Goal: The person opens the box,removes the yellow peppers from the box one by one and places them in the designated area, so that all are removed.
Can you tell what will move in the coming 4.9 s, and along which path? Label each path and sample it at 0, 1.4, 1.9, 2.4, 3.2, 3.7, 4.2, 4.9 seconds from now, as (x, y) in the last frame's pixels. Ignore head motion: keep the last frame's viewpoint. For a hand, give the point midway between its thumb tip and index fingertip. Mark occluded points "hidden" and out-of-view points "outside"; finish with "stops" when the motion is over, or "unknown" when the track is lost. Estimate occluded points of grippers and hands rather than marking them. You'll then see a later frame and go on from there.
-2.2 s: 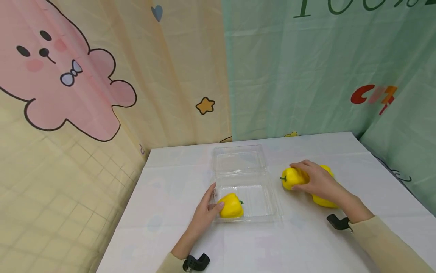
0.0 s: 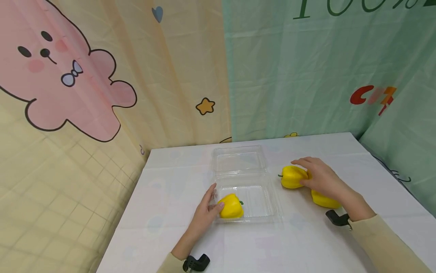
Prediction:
right hand: (296, 174) (269, 170) (259, 172) (245, 185) (232, 201) (229, 205) stops

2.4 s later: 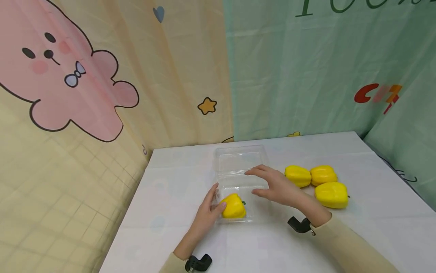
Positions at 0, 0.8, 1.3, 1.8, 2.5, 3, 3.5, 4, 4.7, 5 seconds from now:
yellow bell pepper: (234, 207) (234, 207) (232, 206) (232, 205) (232, 205) (234, 205) (238, 201) (240, 197) (243, 196) (245, 195)
right hand: (247, 185) (233, 201) (231, 204) (231, 204) (230, 205) (232, 204) (236, 200) (238, 197) (241, 197) (244, 195)

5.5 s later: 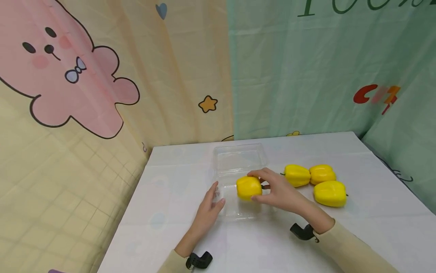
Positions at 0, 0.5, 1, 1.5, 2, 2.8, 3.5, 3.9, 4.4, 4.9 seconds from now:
yellow bell pepper: (249, 188) (253, 186) (258, 184) (264, 185) (270, 185) (276, 185) (285, 185) (291, 186) (296, 190) (299, 191)
right hand: (248, 188) (253, 186) (257, 184) (262, 185) (267, 185) (274, 184) (285, 184) (290, 187) (294, 191) (297, 192)

